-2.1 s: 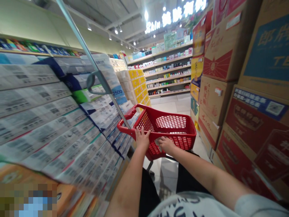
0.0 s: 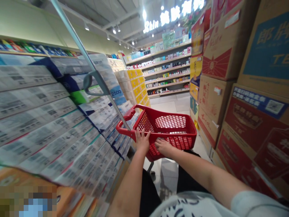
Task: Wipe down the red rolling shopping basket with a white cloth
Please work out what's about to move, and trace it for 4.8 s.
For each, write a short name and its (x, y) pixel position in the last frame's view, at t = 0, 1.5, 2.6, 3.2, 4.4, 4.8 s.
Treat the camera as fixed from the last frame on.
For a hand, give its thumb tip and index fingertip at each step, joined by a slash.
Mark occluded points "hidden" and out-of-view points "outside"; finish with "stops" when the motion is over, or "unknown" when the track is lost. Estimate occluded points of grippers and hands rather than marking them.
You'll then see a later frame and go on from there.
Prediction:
white cloth: (158, 143) (161, 131) (161, 136) (160, 138) (161, 143) (157, 140)
right hand: (156, 147)/(156, 147) (159, 135)/(159, 127) (161, 136)/(157, 133) (162, 141)/(158, 139) (163, 144)/(159, 142) (160, 142)/(156, 140)

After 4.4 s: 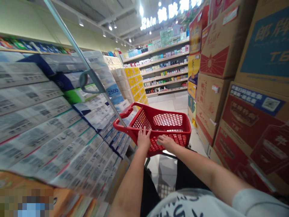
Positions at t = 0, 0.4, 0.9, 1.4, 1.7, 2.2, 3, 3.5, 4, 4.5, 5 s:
white cloth: (159, 142) (155, 139) (159, 142) (158, 138) (157, 136) (159, 137) (160, 141) (159, 136) (163, 141) (160, 142) (164, 145)
right hand: (162, 143)/(157, 141) (159, 141)/(154, 139) (161, 143)/(157, 141) (161, 140)/(158, 138) (160, 137)/(156, 135) (163, 138)/(158, 136) (162, 140)/(158, 139) (163, 139)/(158, 136) (165, 140)/(160, 140) (164, 144)/(159, 142) (163, 146)/(162, 147)

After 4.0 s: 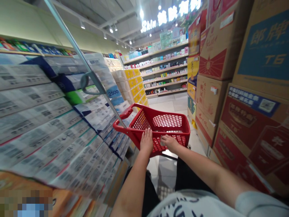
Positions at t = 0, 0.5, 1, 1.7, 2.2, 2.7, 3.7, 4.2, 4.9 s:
white cloth: (163, 142) (160, 144) (164, 146) (164, 145) (162, 139) (165, 141) (170, 136) (166, 136) (157, 147)
right hand: (165, 142)/(160, 141) (163, 145)/(159, 143) (163, 147)/(162, 148) (164, 144)/(161, 144) (166, 141)/(161, 139) (168, 139)/(163, 139) (174, 137)/(168, 134) (169, 136)/(164, 135) (158, 149)/(153, 148)

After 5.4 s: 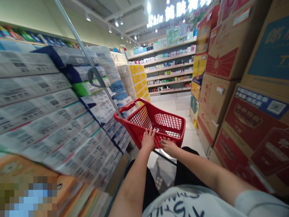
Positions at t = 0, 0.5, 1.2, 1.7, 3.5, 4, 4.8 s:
white cloth: (162, 145) (161, 142) (165, 144) (164, 140) hidden (172, 136) (178, 140)

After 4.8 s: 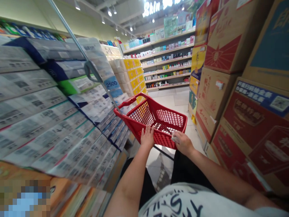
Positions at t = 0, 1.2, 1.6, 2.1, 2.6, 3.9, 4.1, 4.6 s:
red rolling shopping basket: (154, 121) (159, 116) (159, 117) stops
white cloth: (175, 139) hidden (161, 143) (161, 143) (164, 145) (162, 144) stops
left hand: (151, 136)/(153, 126) (156, 139)/(160, 129) (155, 140)/(158, 129) (155, 140)/(158, 130) (158, 142)/(163, 132) (157, 141)/(160, 131) stops

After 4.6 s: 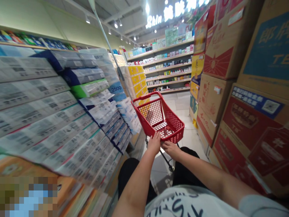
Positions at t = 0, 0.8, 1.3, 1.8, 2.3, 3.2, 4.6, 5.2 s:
left hand: (157, 142)/(160, 134) (157, 142)/(161, 137) (156, 143)/(159, 134) (158, 144)/(160, 136) (153, 149)/(156, 138) (148, 148)/(153, 138) (151, 148)/(154, 139) (151, 148)/(155, 138)
right hand: (164, 150)/(162, 150) (165, 146)/(161, 146) (166, 144)/(162, 144) unknown

